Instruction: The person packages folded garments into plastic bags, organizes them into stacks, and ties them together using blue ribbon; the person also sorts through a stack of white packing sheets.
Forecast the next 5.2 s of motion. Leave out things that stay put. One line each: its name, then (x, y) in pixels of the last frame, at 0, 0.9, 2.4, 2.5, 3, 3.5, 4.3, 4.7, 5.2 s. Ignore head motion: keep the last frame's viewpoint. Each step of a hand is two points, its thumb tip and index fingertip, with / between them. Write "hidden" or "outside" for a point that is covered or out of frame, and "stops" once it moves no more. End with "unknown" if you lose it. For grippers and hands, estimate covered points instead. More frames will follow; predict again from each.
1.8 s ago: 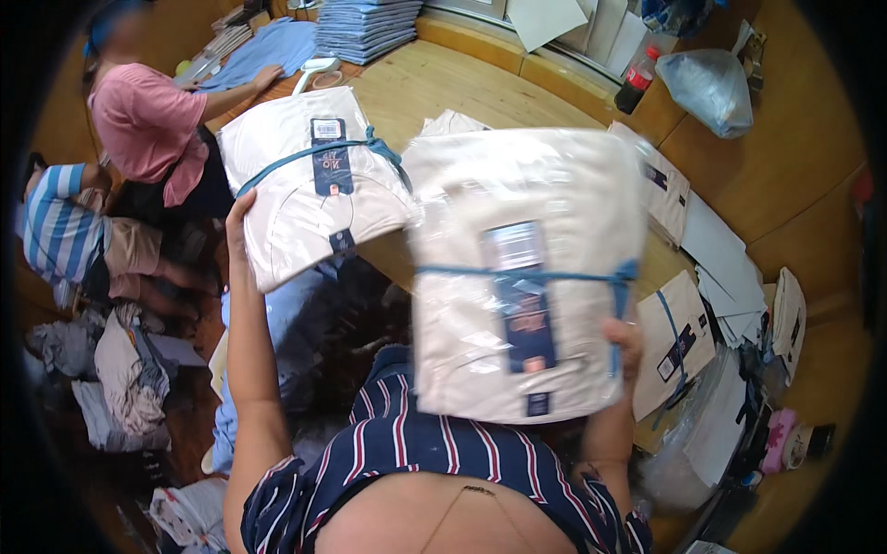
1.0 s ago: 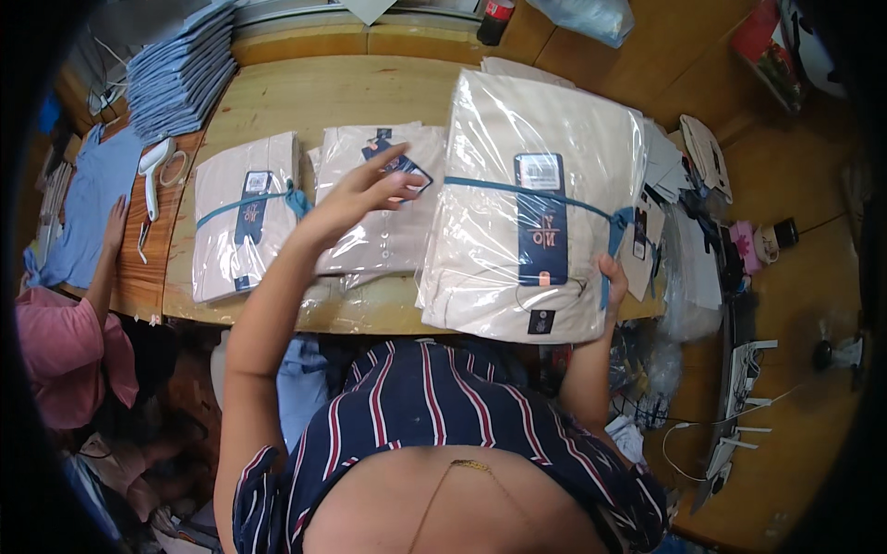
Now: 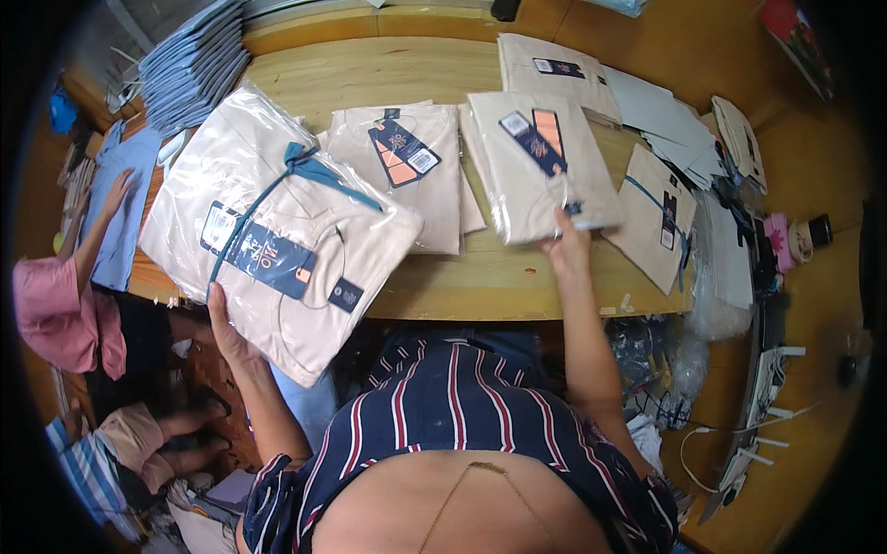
bundle of bagged cream shirts: (277, 229) (563, 196) (452, 247) (449, 248) (458, 247) (459, 264) (451, 253) stops
blue ribbon: (270, 191) (584, 183) (383, 247) (389, 249) (595, 248) stops
stack of bagged cream shirts with orange tags: (541, 163) (548, 132) stops
small stack of bagged cream shirts: hidden hidden (451, 245) (448, 246) (456, 244) (478, 254) (696, 263) (700, 268) (687, 246)
bagged cream shirt: hidden hidden hidden hidden hidden hidden (446, 247) (193, 258) (447, 249)
left hand: (213, 285)/(234, 259) (499, 305)/(490, 271) (286, 200)/(283, 200) (301, 212)/(298, 212) (396, 264)/(385, 255) (415, 266)/(401, 250) (382, 253)/(367, 252) (157, 296)/(153, 295) (374, 257)/(368, 258)
right hand: (555, 209)/(563, 197) (651, 224)/(621, 193) (447, 259)/(450, 251) (475, 244)/(476, 235) (530, 245)/(532, 230) (542, 247)/(547, 215) (754, 300)/(770, 275) (757, 306)/(769, 288) (732, 284)/(749, 255)

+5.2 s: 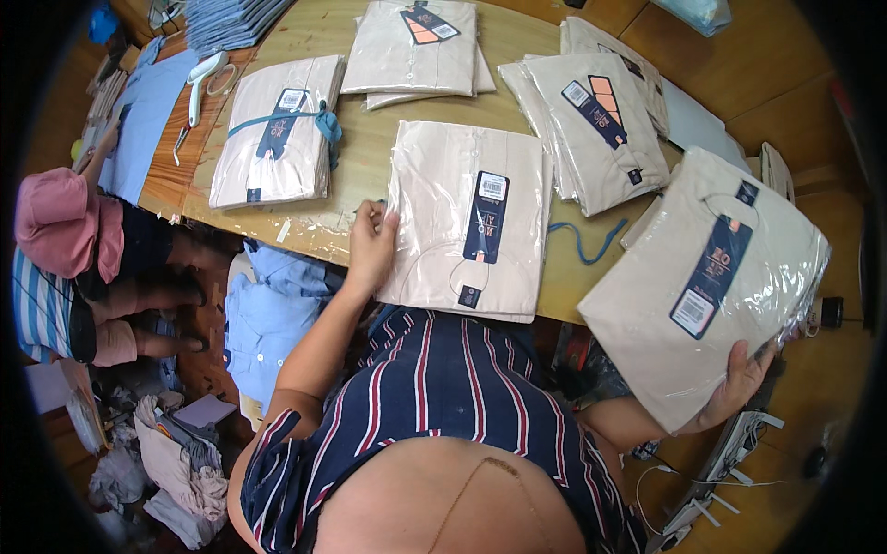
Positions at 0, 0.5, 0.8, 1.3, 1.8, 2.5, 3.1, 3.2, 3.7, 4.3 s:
bundle of bagged cream shirts: (464, 222) (478, 219) (471, 219) (471, 219) (487, 226) (549, 292) (475, 225) (474, 228) (463, 226) (463, 226)
blue ribbon: (582, 249) (582, 249) (582, 249) (582, 249) (582, 249) (582, 249) (582, 249) (582, 249) (619, 241) (446, 113)
bagged cream shirt with orange tags: (413, 46) (413, 46) (426, 49) (499, 21) (487, 236) (550, 287) hidden hidden hidden hidden
bagged cream shirt: (423, 96) (423, 96) (423, 96) (436, 71) (445, 57) (552, 41) (472, 220) (471, 222) (463, 221) (463, 221)
small stack of bagged cream shirts: (710, 284) (479, 215) (471, 216) (471, 216) (471, 216) hidden hidden hidden hidden hidden
left hand: (388, 210)/(382, 209) (360, 74)/(350, 79) (377, 51)/(358, 51) outside (397, 65)/(379, 66) unknown
right hand: (738, 336)/(761, 314) (543, 236)/(567, 202) (566, 241)/(586, 210) (628, 168)/(612, 134) (535, 257)/(557, 220) (611, 131)/(624, 77) (529, 267)/(551, 218) (550, 252)/(564, 212) (559, 246)/(557, 247) (538, 217)/(534, 218)

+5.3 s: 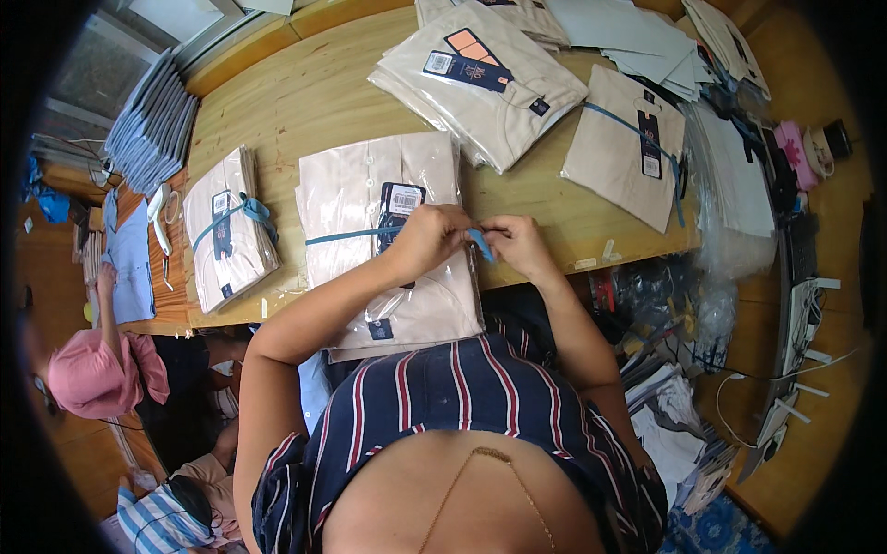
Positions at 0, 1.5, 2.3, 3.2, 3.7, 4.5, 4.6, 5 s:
bundle of bagged cream shirts: (388, 242) (374, 250) (364, 219) (324, 234) (327, 237) (338, 246) (336, 245) (349, 251)
blue ribbon: (381, 231) (379, 225) (308, 180) (280, 219) (314, 192) (329, 248) (326, 250) (347, 211)
bagged cream shirt: (385, 242) (359, 252) (334, 224) hidden hidden hidden hidden hidden
left hand: (465, 236)/(477, 230) (326, 214)/(337, 212) (210, 160)/(209, 169) (211, 235)/(233, 235) (309, 188)/(308, 192) (311, 239)/(301, 237) (307, 234)/(300, 233) (321, 235)/(313, 233)
right hand: (487, 232)/(479, 227) (445, 210)/(448, 228) (311, 189)/(338, 185) (301, 151)/(295, 171) (261, 168)/(257, 157) (331, 208)/(322, 202) (328, 194)/(311, 189) (365, 184)/(367, 177)

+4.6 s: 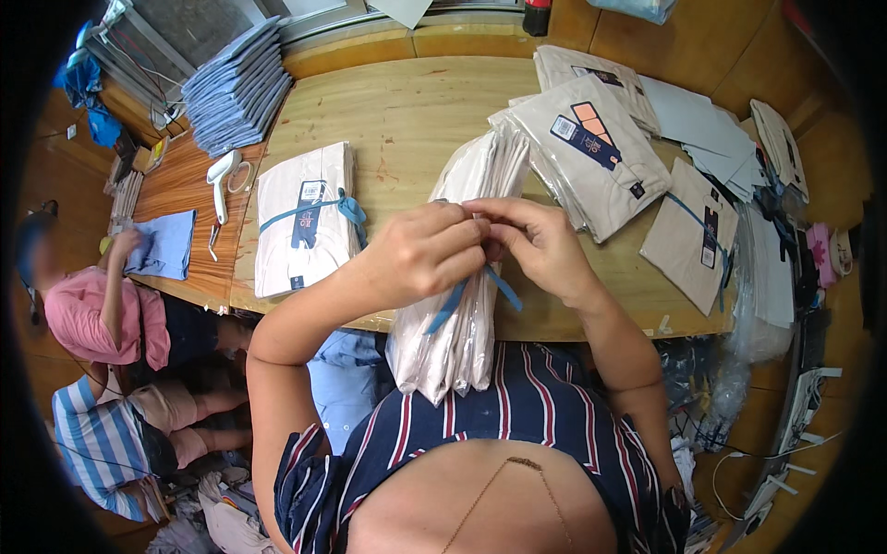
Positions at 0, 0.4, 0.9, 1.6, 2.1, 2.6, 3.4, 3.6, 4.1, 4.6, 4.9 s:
bundle of bagged cream shirts: (452, 270) (457, 276) (486, 262) (429, 261) (399, 268) (533, 187) (486, 285) (480, 288) (489, 276) (468, 260) (465, 253)
blue ribbon: (471, 274) (485, 242) (490, 245) hidden hidden (546, 191) (504, 286) (497, 289) (512, 281) (519, 256) (517, 248)
bagged cream shirt: hidden hidden (488, 262) hidden hidden (548, 176) (494, 280) (489, 283) hidden hidden hidden
left hand: (463, 255)/(464, 252) (472, 259)/(468, 255) (438, 215)/(423, 212) (371, 313)/(349, 196) (397, 258)/(371, 189) (445, 187)/(460, 195) (418, 271)/(426, 250) (426, 255)/(397, 207) (490, 198)/(475, 221) (487, 208)/(471, 216) (485, 199)/(468, 207)
right hand: (492, 223)/(476, 214) (518, 223)/(523, 219) (542, 238)/(552, 219) (554, 352)/(586, 191) (447, 311)/(400, 203) (570, 95)/(587, 65) (599, 244)/(594, 228) (583, 223)/(597, 199) (506, 203)/(526, 219) (516, 218)/(529, 232) (517, 212)/(530, 225)

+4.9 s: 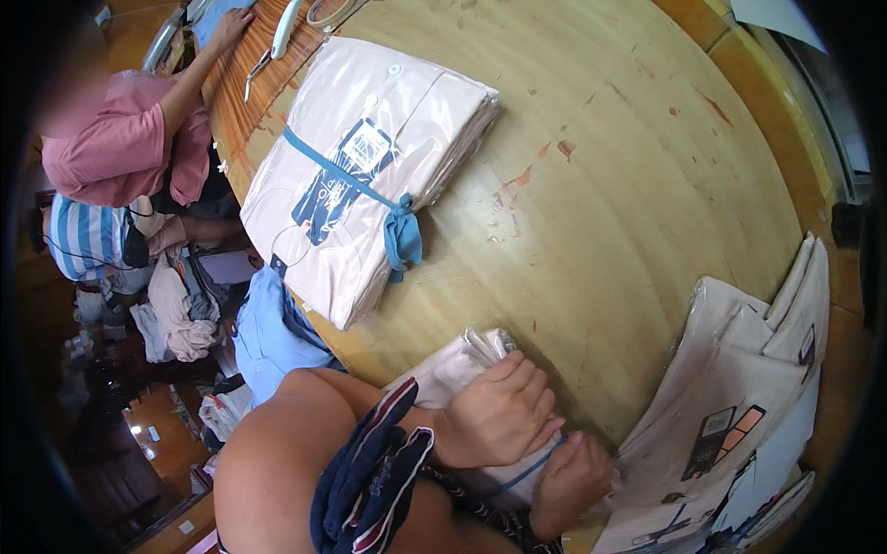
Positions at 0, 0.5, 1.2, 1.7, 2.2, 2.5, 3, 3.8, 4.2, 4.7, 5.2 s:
bundle of bagged cream shirts: (485, 422) (456, 482) (421, 464) (273, 501) (281, 486) (288, 464) hidden hidden hidden hidden hidden
bundle of bagged cream shirts: (364, 173) (364, 173) (364, 173) (364, 173) (364, 173) (364, 173) (364, 173) (364, 173) (413, 127) (482, 249) (500, 380)
blue ribbon: (527, 471) (514, 472) (440, 472) (272, 497) (280, 480) (288, 465) hidden hidden hidden hidden hidden
blue ribbon: (367, 191) (367, 191) (367, 191) (367, 191) (367, 191) (367, 191) (367, 191) (367, 191) (443, 119) (472, 221) (478, 396)
bagged cream shirt: hidden hidden hidden hidden hidden hidden hidden hidden hidden (476, 276) (497, 420)
left hand: (563, 420)/(542, 401) (528, 424)/(534, 346) (328, 476)/(342, 421) (285, 522)/(283, 511) (285, 505)/(288, 502) (287, 475)/(283, 475) outside outside (304, 132)/(308, 122) (387, 183)/(358, 134) (362, 409)/(358, 401)
right hand: (577, 436)/(570, 451) (613, 470)/(613, 450) (514, 505)/(559, 455) (272, 475)/(246, 449) (320, 440)/(295, 418) (439, 420)/(429, 397) (406, 448)/(400, 428) (422, 494)/(412, 473) (401, 437)/(423, 400) (502, 406)/(559, 376) (541, 455)/(575, 439)

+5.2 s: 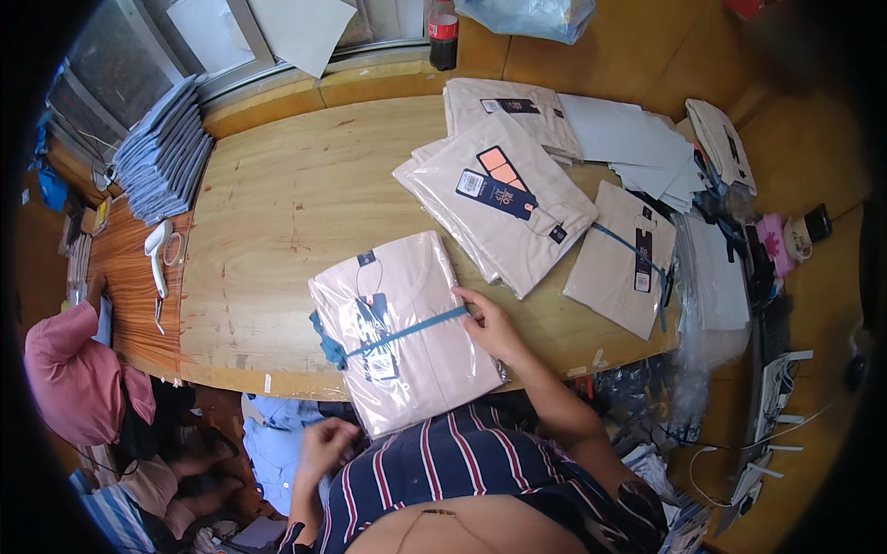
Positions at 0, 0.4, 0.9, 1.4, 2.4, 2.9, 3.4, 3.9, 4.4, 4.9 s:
bundle of bagged cream shirts: (405, 332) (401, 337) (409, 334) (403, 336) (405, 341) (402, 358) (367, 352) (401, 339) (397, 344) (389, 354)
blue ribbon: (388, 339) (373, 345) (376, 336) (445, 254) (291, 369) stops
bagged cream shirt: (405, 332) (401, 337) (406, 333) (402, 335) (583, 308) (421, 328) (490, 357) (399, 340) (394, 344) (389, 354)
bagged cream shirt: (510, 108) (510, 108) (510, 108) (510, 108) (510, 108) (510, 108) (510, 108) (510, 108) (518, 107) (648, 187)
left hand: (345, 419)/(339, 418) (336, 352)/(334, 351) (263, 356)/(266, 357) (325, 360)/(306, 334) (275, 347)/(277, 350) (350, 364)/(338, 358) (417, 433)/(381, 388) (351, 374)/(330, 347) (352, 380)/(323, 346) (354, 355)/(321, 312)
right hand: (460, 322)/(456, 291) (439, 352)/(428, 335) (346, 356)/(345, 350) (499, 281)/(514, 259) (623, 333)/(649, 299) (501, 341)/(507, 318) (511, 353)/(516, 317) (584, 158)/(585, 154) (588, 122)/(596, 116) (745, 95)/(734, 78)

